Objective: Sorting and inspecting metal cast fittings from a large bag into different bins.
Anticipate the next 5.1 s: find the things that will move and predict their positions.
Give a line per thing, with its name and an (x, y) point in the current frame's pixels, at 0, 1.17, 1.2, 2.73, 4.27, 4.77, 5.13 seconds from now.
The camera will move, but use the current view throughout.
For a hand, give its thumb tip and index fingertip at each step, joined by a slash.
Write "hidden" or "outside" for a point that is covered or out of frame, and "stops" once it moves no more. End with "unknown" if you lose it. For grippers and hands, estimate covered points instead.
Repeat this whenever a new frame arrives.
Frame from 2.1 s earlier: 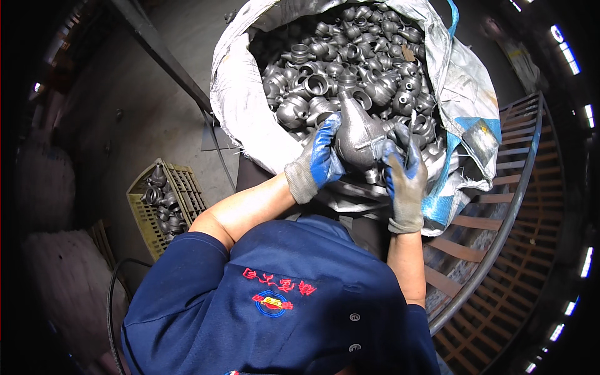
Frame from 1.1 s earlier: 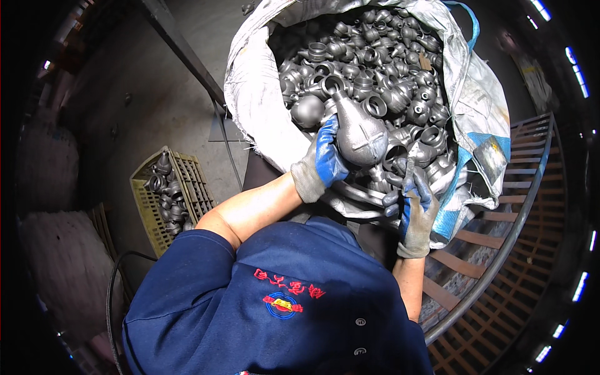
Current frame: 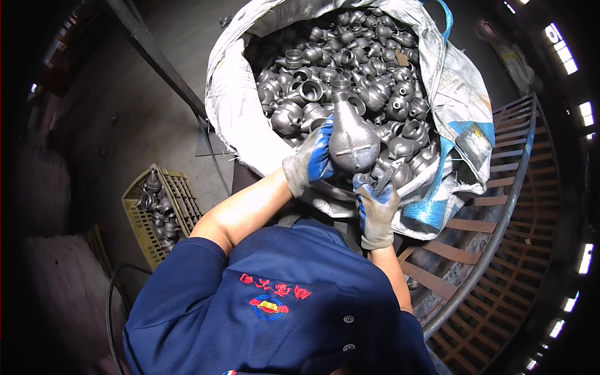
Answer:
gray cast fitting with cross rib: (353, 141) (357, 161) (356, 161) (357, 172) (368, 159) (433, 194) (534, 301)
thin metal scraper blade: (385, 178) (417, 163) (417, 164) hidden hidden hidden hidden
left hand: (344, 120)/(364, 121) (342, 146)/(350, 134) (342, 149)/(349, 136) (349, 140)/(367, 144) (357, 77)/(363, 88) (336, 209)/(357, 222) (366, 204)/(380, 216)
right hand: (357, 182)/(366, 174) (385, 170)/(397, 153) (382, 170)/(396, 152) (414, 163)/(406, 157) (413, 136)/(412, 141) (481, 152)/(482, 143) (545, 301)/(538, 299)

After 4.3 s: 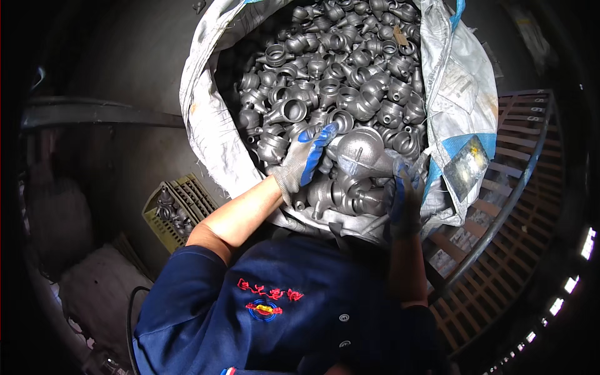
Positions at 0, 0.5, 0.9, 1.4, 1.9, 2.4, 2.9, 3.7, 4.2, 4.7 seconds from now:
gray cast fitting with cross rib: (362, 153) (422, 196) (499, 314) hidden hidden hidden (403, 257) stops
left hand: (331, 129)/(338, 138) (321, 233)/(339, 243) (352, 217)/(366, 224) (359, 195)/(369, 199) (344, 179)/(349, 178) (334, 182)/(335, 173) (287, 228)/(289, 210) (285, 170)/(282, 163) (288, 205)/(287, 196) (439, 161)/(444, 159)
right hand: (394, 173)/(394, 176) (455, 212)/(463, 196) (499, 327)/(494, 322) (453, 298)/(450, 297) (454, 298)/(452, 295) (456, 287)/(462, 282) (470, 263)/(472, 259) (478, 245)/(480, 246) (454, 245)/(463, 237) (412, 225)/(423, 219)

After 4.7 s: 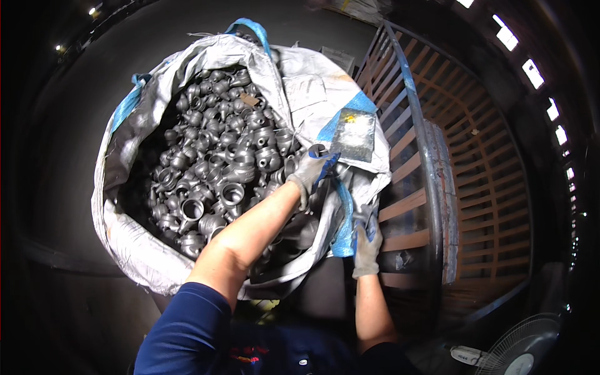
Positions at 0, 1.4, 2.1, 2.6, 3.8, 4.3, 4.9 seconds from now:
thin metal scraper blade: hidden hidden (400, 143) (350, 251) (354, 236) (363, 232) (296, 272)
rectangular metal plate with yellow paste: (355, 135) (366, 141) (362, 135) (288, 246) (218, 253) (221, 254) (231, 266)
left hand: (331, 156)/(335, 152) (341, 152)/(337, 157) (344, 148)/(341, 151) (291, 270)/(299, 258) (232, 287)/(232, 274) (232, 288)/(232, 275) (241, 300)/(248, 283)
right hand: (358, 224)/(363, 210) (379, 166)/(386, 164) (380, 152)/(382, 148) (329, 268)/(328, 249) (362, 255)/(360, 244) (369, 254)/(371, 242) (317, 295)/(307, 277)

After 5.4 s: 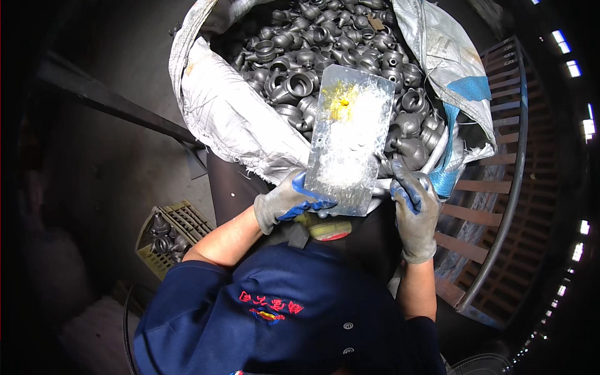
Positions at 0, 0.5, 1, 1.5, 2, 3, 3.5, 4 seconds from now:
thin metal scraper blade: (392, 161) (358, 133) (371, 152) (365, 190) (381, 195) hidden hidden hidden
rectangular metal plate with yellow paste: (349, 141) (330, 125) (335, 140) (349, 142) (343, 153) (328, 146) (344, 65) (342, 80)
gray cast fitting with cross rib: (411, 153) (411, 153) (411, 153) (411, 153) (411, 153) (416, 152) (385, 180) (387, 183)
left hand: (324, 198)/(334, 178) (316, 189)/(326, 171) (322, 191)/(332, 175) (332, 200)/(341, 182) (330, 193)/(335, 185) (309, 180)/(309, 170) (320, 91)/(322, 85) (314, 92)/(309, 82)
right hand: (397, 189)/(399, 170) (377, 160)/(371, 139) (386, 174)/(386, 158) (380, 212)/(380, 196) (390, 221)/(385, 199) (427, 160)/(436, 145) (397, 197)/(412, 186) (398, 201)/(413, 187)

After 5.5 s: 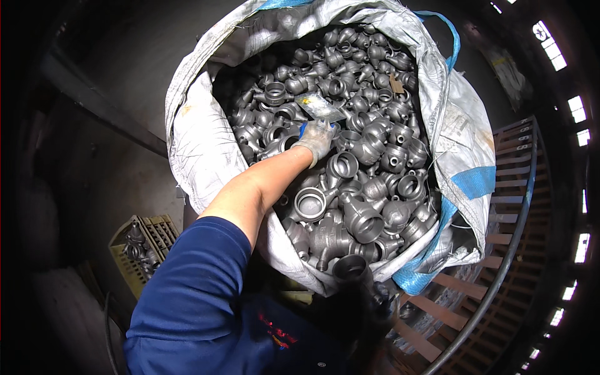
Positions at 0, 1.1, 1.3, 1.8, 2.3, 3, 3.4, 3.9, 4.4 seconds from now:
thin metal scraper blade: hidden hidden hidden hidden hidden (391, 295) (388, 296) (383, 300) (377, 305)
rectangular metal plate with yellow paste: (320, 108) (334, 111) (389, 80) (468, 190) (478, 202) stops
gray cast fitting with cross rib: (352, 275) (380, 302) (351, 277) (348, 283) (354, 282) (335, 272) (336, 273) (340, 273) (329, 270)
left hand: (329, 141)/(330, 129) (327, 115)/(326, 113) (360, 91)/(361, 91) (459, 194)/(456, 188) (440, 218)/(443, 208) (303, 271)/(317, 258) (307, 267)/(319, 249) (314, 273)/(328, 248) (301, 248)/(314, 230)
right hand: (369, 295)/(380, 291) (366, 296)/(376, 291) (351, 293)/(369, 285) (343, 290)/(355, 282) (351, 291)/(364, 283) (371, 287)/(372, 277) (367, 293)/(370, 281) (369, 288)/(365, 288) (357, 301)/(361, 286)

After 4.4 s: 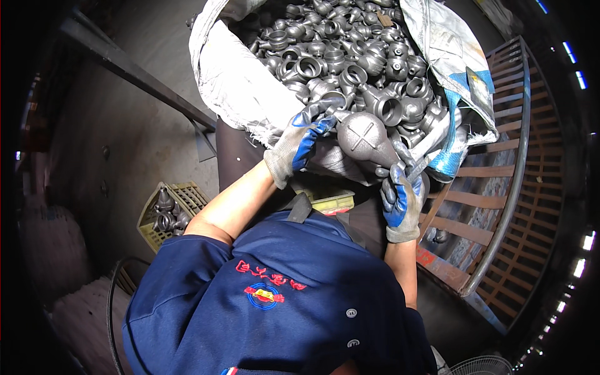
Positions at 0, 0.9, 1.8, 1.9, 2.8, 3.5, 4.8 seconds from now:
thin metal scraper blade: (418, 169) (419, 171) (394, 173) (388, 173) (401, 140) (375, 142) (377, 146)
gray cast fitting with cross rib: (365, 138) (355, 148) (345, 121) (346, 129) (341, 112) (353, 133) (354, 140)
left hand: (336, 119)/(343, 106) (331, 126)/(339, 129) (341, 115)/(357, 104) (325, 104)/(345, 101) (334, 131)/(350, 88) (330, 107)/(351, 105) (342, 131)/(347, 111)
right hand: (399, 166)/(398, 154) (394, 170)/(398, 152) (366, 181)/(369, 155) (356, 178)/(364, 157) (392, 172)/(395, 145) (389, 181)/(394, 158) (394, 181)/(394, 160)

